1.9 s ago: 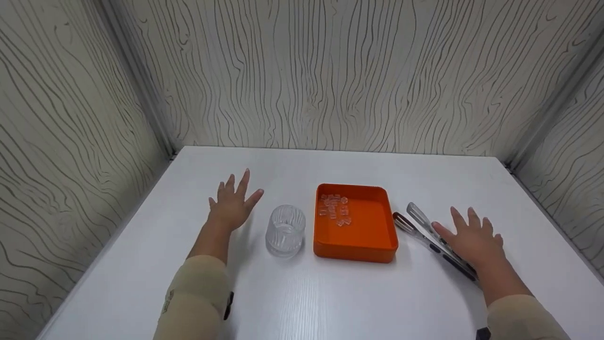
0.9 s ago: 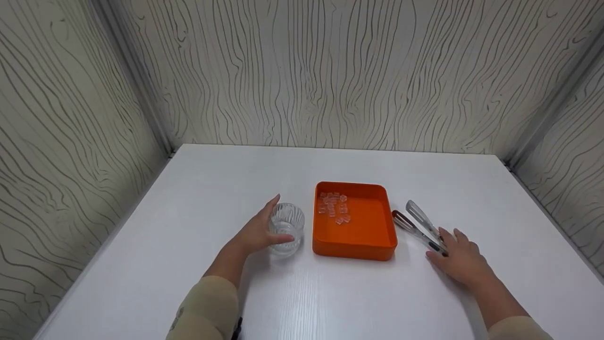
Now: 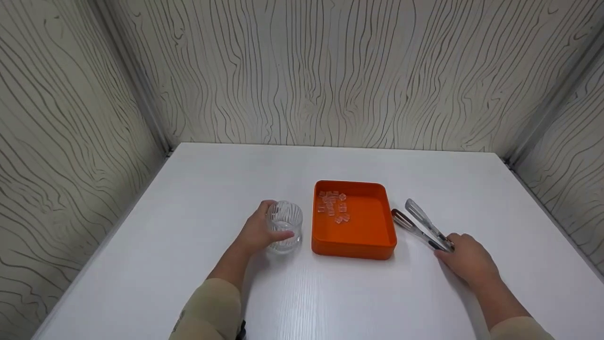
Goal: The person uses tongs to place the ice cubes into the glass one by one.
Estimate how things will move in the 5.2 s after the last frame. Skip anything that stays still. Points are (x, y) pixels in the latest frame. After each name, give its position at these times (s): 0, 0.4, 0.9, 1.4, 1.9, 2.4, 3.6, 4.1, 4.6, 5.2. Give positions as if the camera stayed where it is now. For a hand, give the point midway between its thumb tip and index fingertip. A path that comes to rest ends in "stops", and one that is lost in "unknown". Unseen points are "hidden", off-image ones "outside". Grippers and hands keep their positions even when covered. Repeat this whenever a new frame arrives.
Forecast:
clear ribbed glass: (284, 226) (281, 225) (287, 213) (323, 230) (343, 247) (349, 257) stops
left hand: (294, 226) (290, 224) (297, 213) (334, 231) (355, 250) (361, 259) (361, 260) (354, 262) stops
right hand: (446, 258) (447, 259) (447, 257) (447, 259) (447, 258) (447, 259) (447, 259) (449, 258) (451, 257) (451, 243)

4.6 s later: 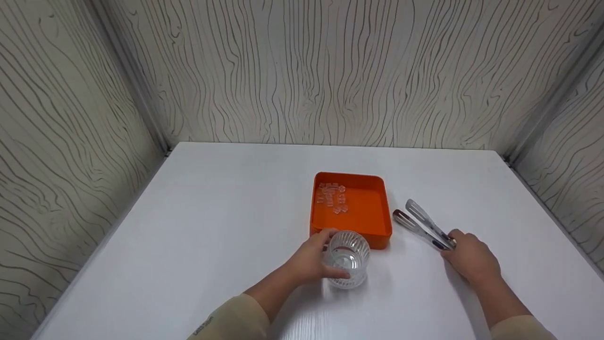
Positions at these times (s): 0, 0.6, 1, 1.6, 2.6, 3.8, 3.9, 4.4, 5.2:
metal tongs: (434, 235) (437, 228) (442, 214) (429, 201) (385, 211) (382, 213) (383, 213) (390, 210) (399, 205)
small clear ice cube: (343, 209) (343, 209) (343, 209) (343, 209) (343, 209) (343, 205) (343, 204) (347, 200) (353, 194)
right hand: (451, 256) (451, 241) (458, 228) (440, 212) (401, 224) (399, 223) (399, 224) (406, 223) (417, 221)

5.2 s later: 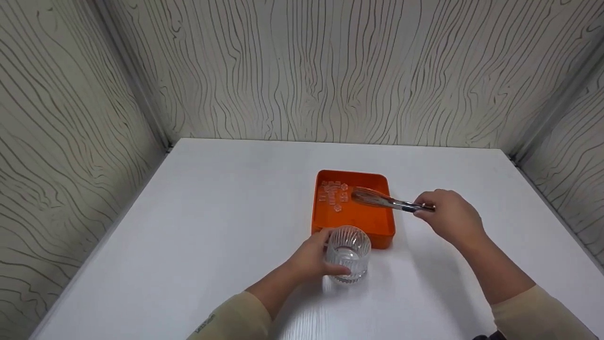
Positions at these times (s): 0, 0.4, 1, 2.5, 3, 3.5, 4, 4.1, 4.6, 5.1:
metal tongs: (403, 205) (399, 221) (397, 236) (396, 229) (394, 211) (384, 212) (378, 212) stops
small clear ice cube: (357, 195) (349, 212) (345, 233) hidden hidden hidden hidden hidden hidden hidden
right hand: (422, 221) (420, 236) (418, 250) (415, 242) (410, 227) (396, 223) (392, 224) stops

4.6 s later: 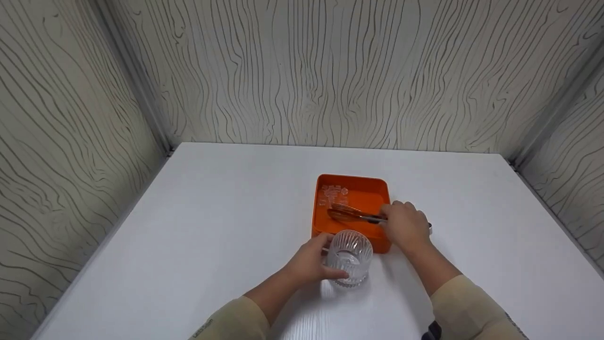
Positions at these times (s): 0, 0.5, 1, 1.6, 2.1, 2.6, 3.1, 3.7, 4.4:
metal tongs: (375, 219) (377, 218) (389, 212) (399, 218) (401, 232) (402, 232) (398, 224) (391, 215) (376, 212)
small clear ice cube: (336, 211) (336, 209) (344, 203) (349, 208) (351, 225) (352, 225) hidden hidden hidden
right hand: (389, 230) (391, 229) (404, 226) (416, 233) (421, 246) (422, 247) (418, 240) (406, 229) (389, 224)

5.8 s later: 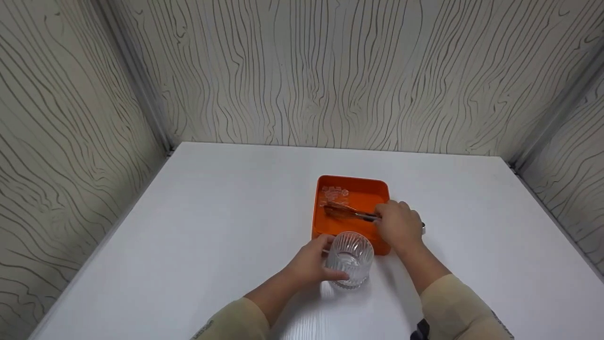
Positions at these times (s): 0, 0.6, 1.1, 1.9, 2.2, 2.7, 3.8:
metal tongs: (370, 217) (376, 214) (391, 210) (405, 227) (408, 237) (407, 240) (397, 214)
small clear ice cube: (330, 208) (333, 204) (344, 198) (353, 218) (356, 229) (356, 231) hidden
right hand: (384, 229) (390, 226) (405, 225) (426, 243) (428, 252) (427, 255) (418, 230)

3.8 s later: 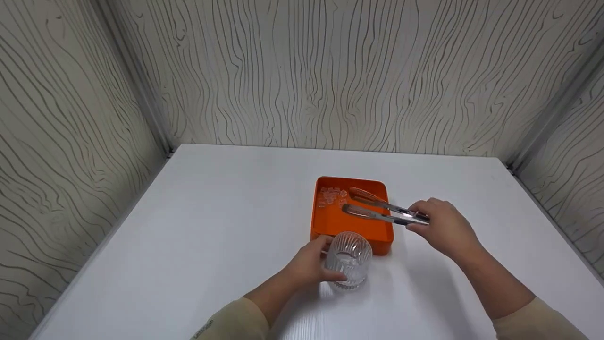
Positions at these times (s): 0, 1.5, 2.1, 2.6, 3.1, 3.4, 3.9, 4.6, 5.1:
metal tongs: (395, 214) (377, 212) (376, 213) (378, 213) (385, 210) (390, 209) (397, 211) (403, 224) (404, 239)
small clear ice cube: (343, 204) (343, 204) (341, 203) (341, 202) (343, 199) (346, 196) (351, 198) (353, 215) (351, 231)
right hand: (416, 230) (393, 224) (393, 225) (393, 224) (400, 222) (404, 222) (414, 226) (424, 241) (424, 254)

